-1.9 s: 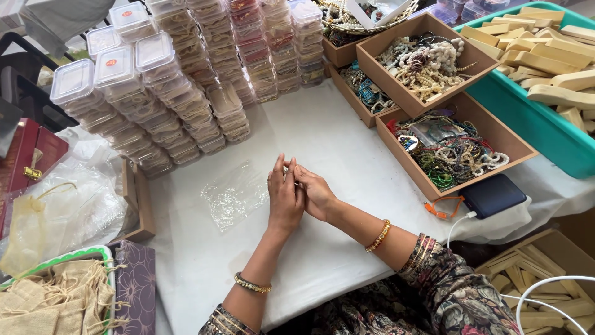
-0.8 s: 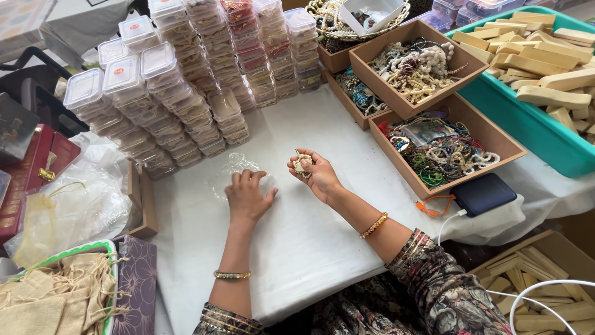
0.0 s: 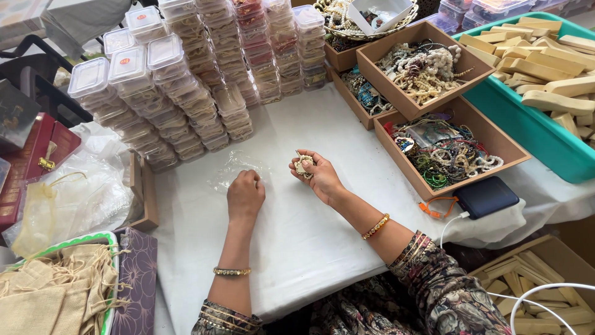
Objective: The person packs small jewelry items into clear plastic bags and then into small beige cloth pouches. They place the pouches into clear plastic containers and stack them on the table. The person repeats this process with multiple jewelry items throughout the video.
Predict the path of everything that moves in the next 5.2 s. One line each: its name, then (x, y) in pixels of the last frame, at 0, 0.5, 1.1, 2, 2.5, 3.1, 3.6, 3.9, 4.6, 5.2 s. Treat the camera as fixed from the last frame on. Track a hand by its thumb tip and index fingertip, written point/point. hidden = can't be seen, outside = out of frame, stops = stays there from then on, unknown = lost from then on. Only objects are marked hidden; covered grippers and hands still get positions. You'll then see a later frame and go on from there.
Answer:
cream bead necklace: (303, 166) (291, 170) (292, 176) (283, 179) (290, 182) (281, 174) (290, 184) (287, 180) (293, 182) (290, 185)
small clear plastic bag: (236, 169) (243, 174) (246, 181) (269, 180) (277, 176) (274, 172) (281, 180) (282, 185) (277, 183) (275, 184)
left hand: (258, 181)/(257, 181) (272, 178)/(273, 176) (279, 180)/(275, 178) (283, 177)/(282, 178) (302, 194)/(288, 171) (257, 166)/(259, 166) (270, 177)/(267, 171) (278, 190)/(275, 183) (262, 189)/(259, 191) (266, 186)/(254, 170)
right hand: (304, 159)/(297, 152) (291, 168)/(284, 157) (288, 179)/(284, 169) (289, 185)/(282, 166) (312, 164)/(307, 152) (300, 167)/(296, 159) (295, 168)/(295, 167) (297, 179)/(297, 177) (300, 173)/(305, 176) (301, 178)/(303, 175)

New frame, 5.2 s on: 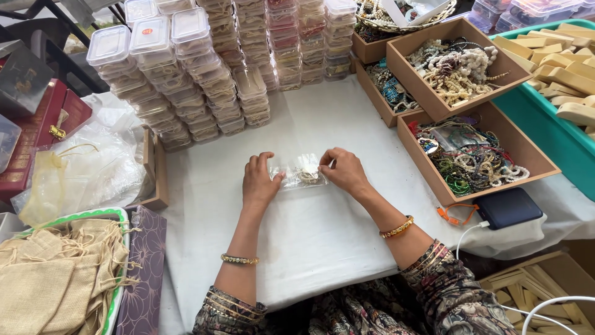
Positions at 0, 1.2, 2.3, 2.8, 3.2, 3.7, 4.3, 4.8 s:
small clear plastic bag: (298, 173) (304, 173) (314, 181) (317, 183) (317, 182) (315, 173) (315, 171) (315, 176)
left hand: (282, 174)/(271, 157) (291, 176)/(294, 172) (299, 185)/(302, 182) (294, 185)/(304, 165) (299, 187)/(307, 161) (319, 196)/(314, 169) (310, 177)/(304, 177) (318, 195)/(314, 175)
right hand: (319, 169)/(321, 167) (323, 180)/(312, 166) (328, 194)/(317, 179) (339, 185)/(326, 178) (337, 193)/(319, 179) (324, 173)/(326, 170) (323, 167)/(328, 160) (323, 181)/(317, 159)

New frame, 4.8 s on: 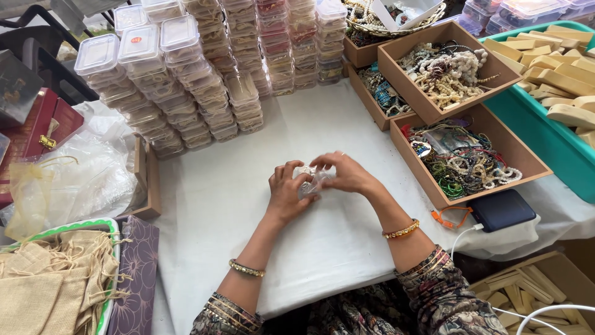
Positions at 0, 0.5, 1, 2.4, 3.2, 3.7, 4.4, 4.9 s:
cream bead necklace: (309, 181) (309, 174) (311, 177) (304, 175) (295, 182) (328, 152) (309, 173) (308, 169)
small clear plastic bag: (311, 180) (310, 174) (311, 177) (304, 176) (295, 183) (328, 152) (309, 171) (305, 167)
beige drawstring cloth pouch: (25, 301) (25, 301) (25, 301) (25, 301) (12, 333) (254, 155) (265, 172) (265, 172)
left hand: (315, 199)/(311, 179) (314, 187)/(305, 174) (306, 185)/(295, 162) (298, 198)/(290, 162) (52, 309)/(40, 293) (228, 160)/(234, 161) (304, 166)/(297, 150) (299, 165)/(293, 146)
right hand: (319, 185)/(314, 163) (319, 172)/(322, 172) (318, 174)/(319, 164) (310, 178)/(308, 169) (301, 185)/(300, 178) (335, 156)/(332, 150) (323, 169)/(316, 168) (311, 183)/(304, 153)

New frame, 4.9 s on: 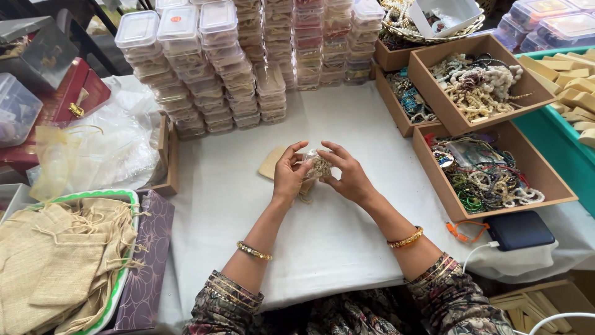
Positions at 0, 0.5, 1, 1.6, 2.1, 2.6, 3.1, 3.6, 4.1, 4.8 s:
cream bead necklace: (318, 167) (321, 166) (316, 171) (336, 159) (325, 178) (336, 167) (335, 164) (330, 172) (325, 173) hidden
small clear plastic bag: (316, 166) (320, 166) (316, 173) (333, 158) (325, 178) (336, 167) (335, 164) (330, 172) (325, 173) hidden
beige drawstring cloth pouch: (274, 166) (274, 166) (274, 166) (281, 163) (289, 159) (298, 157) (294, 165) (290, 180) (303, 179) (305, 165)
left hand: (310, 162)/(306, 142) (313, 159)/(311, 151) (309, 157)/(310, 156) (315, 180)/(310, 170) (308, 170)/(305, 172) (318, 174)/(313, 173) (318, 172)/(316, 170) (319, 169)/(317, 167) (321, 197)/(320, 144) (316, 179)/(299, 131)
right hand: (320, 182)/(316, 150) (320, 171)/(320, 148) (315, 184)/(310, 155) (334, 168)/(332, 150) (330, 187)/(322, 169) (328, 176)/(329, 160) (325, 174)/(334, 151) (325, 181)/(326, 149) (323, 183)/(325, 144) (327, 165)/(334, 136)

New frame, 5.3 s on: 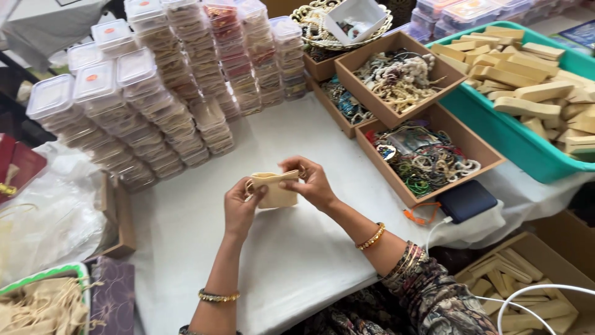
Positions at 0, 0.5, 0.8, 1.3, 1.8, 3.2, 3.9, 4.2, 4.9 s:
beige drawstring cloth pouch: (275, 190) (282, 206) (284, 207) (273, 191) (278, 189) (279, 195) stops
left hand: (269, 188)/(266, 183) (258, 187)/(268, 186) (280, 195)/(277, 174) (269, 189)/(250, 164) (271, 192)/(264, 182) (275, 194)/(265, 180) (269, 193)/(255, 179) (266, 194)/(266, 183) (271, 191)/(267, 176)
right hand: (279, 185)/(279, 172) (282, 186)/(282, 183) (281, 189)/(276, 178) (280, 183)/(280, 181) (286, 178)/(290, 174) (290, 192)/(287, 187) (285, 207)/(280, 190) stops

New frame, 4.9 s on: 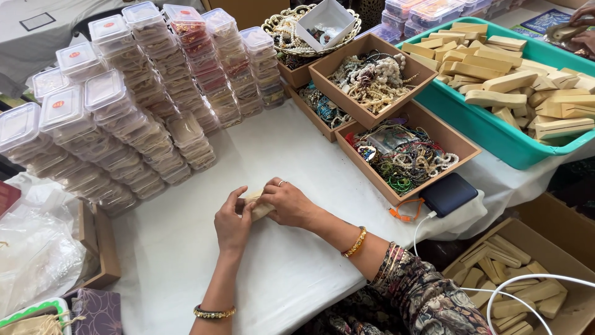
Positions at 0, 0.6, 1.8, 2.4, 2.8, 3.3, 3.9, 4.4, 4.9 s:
beige drawstring cloth pouch: (258, 206) (260, 207) (262, 208) (261, 211) (256, 206) (254, 188) (244, 188) (250, 190) (244, 188)
left hand: (252, 203)/(246, 188) (250, 205)/(246, 187) (250, 207)/(250, 193) (253, 207)/(250, 189) (250, 200)/(254, 196) (252, 196)/(247, 189) (236, 192)/(241, 187) (246, 195)/(245, 192) (241, 192)/(239, 187)
right hand: (268, 213)/(261, 201) (271, 215)/(259, 204) (271, 215)/(258, 201) (273, 212)/(258, 203) (269, 205)/(254, 197) (268, 191)/(265, 174) (263, 185)/(262, 171) (262, 192)/(257, 183) (263, 192)/(263, 179)

